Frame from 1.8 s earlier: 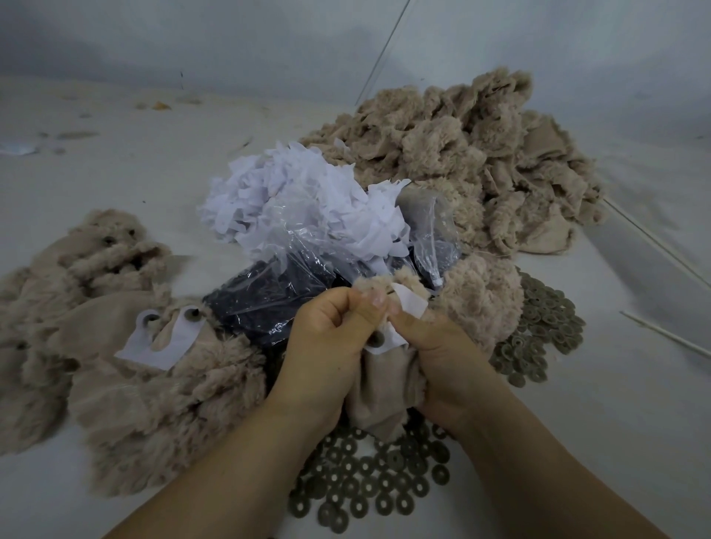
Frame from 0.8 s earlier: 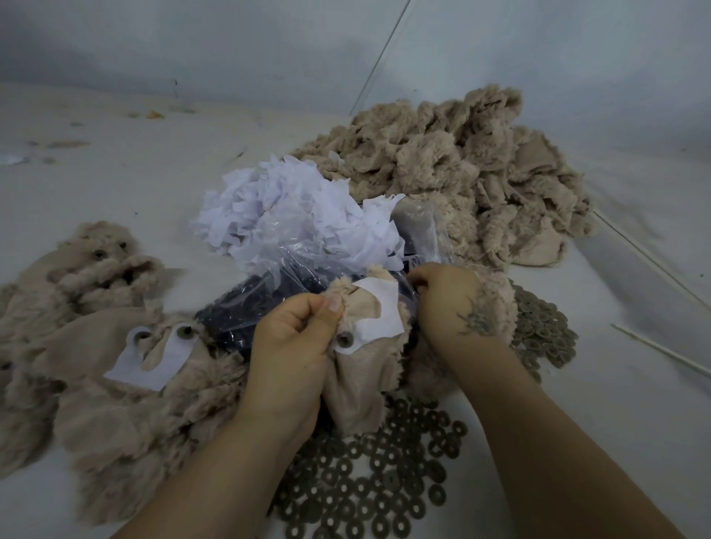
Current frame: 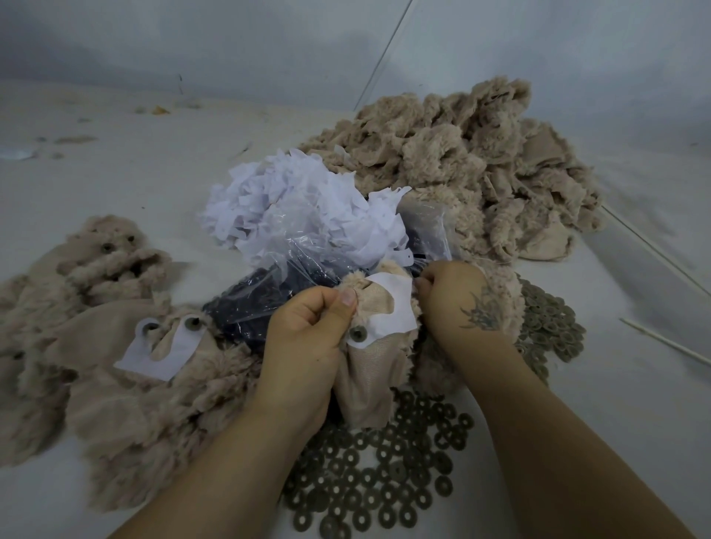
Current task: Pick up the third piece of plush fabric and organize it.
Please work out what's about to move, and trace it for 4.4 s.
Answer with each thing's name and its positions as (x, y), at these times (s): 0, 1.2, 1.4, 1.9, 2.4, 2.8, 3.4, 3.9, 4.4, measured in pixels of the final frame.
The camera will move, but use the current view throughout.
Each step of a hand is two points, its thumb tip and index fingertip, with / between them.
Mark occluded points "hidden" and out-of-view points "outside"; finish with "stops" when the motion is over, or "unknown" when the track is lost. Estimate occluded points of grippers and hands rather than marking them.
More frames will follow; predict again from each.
beige plush piece with white patch: (374, 345) (390, 352) (390, 353) (393, 355) (391, 358) (392, 356) (389, 359) (389, 365) (386, 367)
left hand: (349, 292)/(364, 311) (382, 305)/(376, 330) (382, 310)/(376, 327) (376, 311)/(382, 328) (365, 313)/(373, 332) (364, 313)/(371, 336) (364, 313)/(370, 336) (363, 317)/(358, 343) (357, 319)/(356, 329)
right hand: (425, 273)/(428, 290) (388, 327)/(382, 312) (391, 324)/(384, 315) (411, 289)/(411, 342) (388, 320)/(376, 315) (388, 318)/(379, 318) (382, 320)/(390, 341) (383, 325)/(372, 321) (379, 328)/(366, 331)

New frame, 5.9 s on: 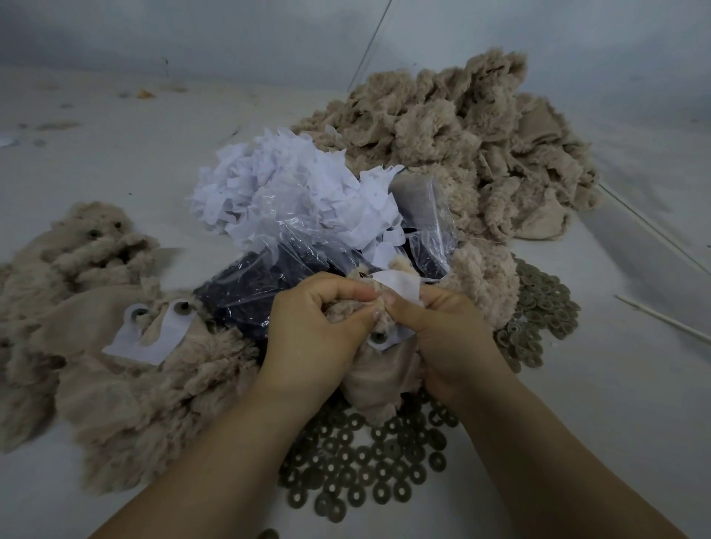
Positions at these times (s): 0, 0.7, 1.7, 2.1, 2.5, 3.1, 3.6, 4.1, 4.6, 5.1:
left hand: (375, 310)/(379, 293) (375, 279)/(375, 314) (360, 283)/(365, 319) (358, 269)/(367, 311) (359, 278)/(373, 301) (360, 280)/(366, 312) (354, 280)/(366, 313) (360, 277)/(375, 304) (351, 275)/(362, 312) (342, 274)/(346, 313)
right hand: (384, 294)/(368, 291) (376, 291)/(367, 295) (382, 289)/(374, 287) (381, 288)/(369, 279) (378, 286)/(359, 275) (376, 288)/(348, 288) stops

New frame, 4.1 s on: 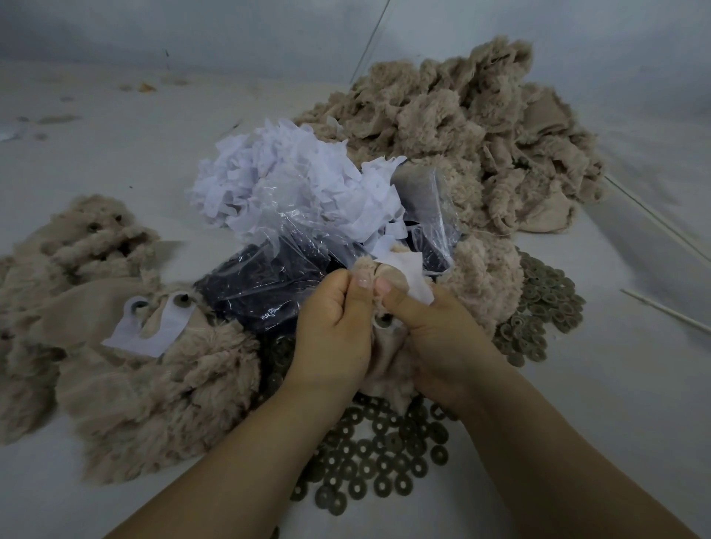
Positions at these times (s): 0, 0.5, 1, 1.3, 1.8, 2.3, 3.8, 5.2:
left hand: (361, 269)/(377, 297) (352, 267)/(363, 304) (343, 266)/(347, 306) (364, 273)/(364, 314) (349, 263)/(351, 306) (358, 268)/(371, 306) (379, 285)/(371, 302) (373, 291)/(379, 286)
right hand: (376, 279)/(355, 277) (376, 285)/(348, 277) (375, 283)/(351, 279) (377, 277)/(345, 281) (377, 276)/(347, 281) (370, 286)/(342, 278) (380, 298)/(371, 285) (388, 288)/(373, 292)

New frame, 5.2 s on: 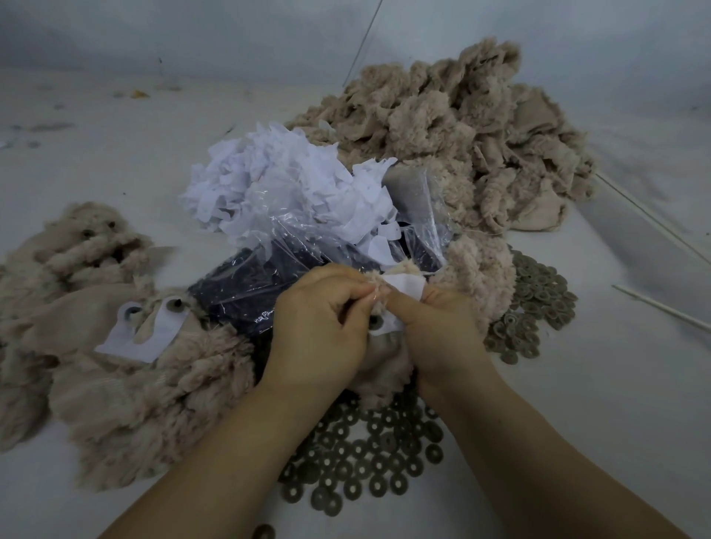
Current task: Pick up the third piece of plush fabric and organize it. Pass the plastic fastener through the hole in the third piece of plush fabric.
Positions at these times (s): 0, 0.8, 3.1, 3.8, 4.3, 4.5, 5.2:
left hand: (366, 292)/(371, 287) (402, 322)/(398, 286) (383, 309)/(396, 295) (382, 312)/(376, 297) (363, 316)/(360, 311) (379, 313)/(368, 303) (382, 310)/(367, 315)
right hand: (381, 289)/(365, 293) (384, 300)/(375, 296) (496, 281)/(496, 286) (386, 292)/(381, 282) (371, 309)/(375, 274) (377, 300)/(383, 274) (372, 303)/(375, 297)

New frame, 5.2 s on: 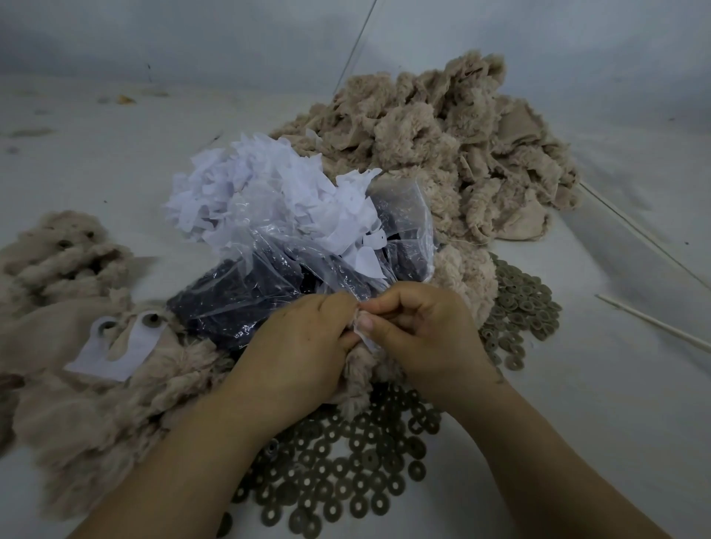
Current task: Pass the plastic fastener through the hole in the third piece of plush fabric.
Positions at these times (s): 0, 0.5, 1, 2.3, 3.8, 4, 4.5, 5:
beige plush piece with white patch: (361, 358) (369, 361) (368, 359) (372, 363) (368, 371) (374, 371) (200, 316) (155, 334)
plain beige plush piece: (464, 280) (464, 280) (464, 280) (464, 280) (464, 280) (464, 280) (464, 280) (438, 309)
left hand: (364, 325)/(350, 329) (354, 329)/(342, 336) (367, 325)/(354, 325) (365, 325)/(343, 337) (362, 332)/(340, 341) (368, 329)/(346, 336) (148, 306)/(137, 296) (332, 340)/(340, 343)
right hand: (354, 317)/(356, 312) (353, 317)/(354, 317) (357, 317)/(364, 306) (359, 320)/(366, 317) (361, 313)/(388, 347) (372, 297)/(386, 342) (386, 293)/(384, 307) (437, 303)/(440, 294)

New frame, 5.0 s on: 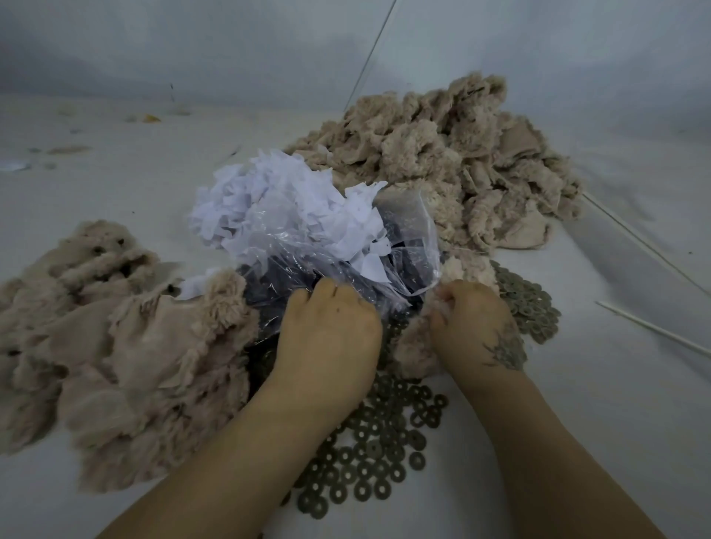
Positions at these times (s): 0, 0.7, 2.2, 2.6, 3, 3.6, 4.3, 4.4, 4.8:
plain beige plush piece: (439, 311) (437, 290) (401, 324) (380, 321) (399, 331) (409, 287) (388, 329) (387, 319) (379, 331)
left hand: (339, 338)/(347, 341) (370, 336)/(371, 337) (363, 278)/(377, 261) (344, 259)/(360, 250) (380, 276)/(396, 260) (368, 266)/(351, 299) (387, 273)/(370, 284) (410, 300)/(378, 286) (362, 277)/(363, 303)
right hand: (439, 306)/(441, 299) (483, 249)/(485, 256) (404, 300)/(402, 281) (426, 353)/(402, 336) (392, 290)/(359, 293) (426, 289)/(382, 271) (389, 286)/(364, 286) (395, 282)/(367, 289) (391, 290)/(368, 288)

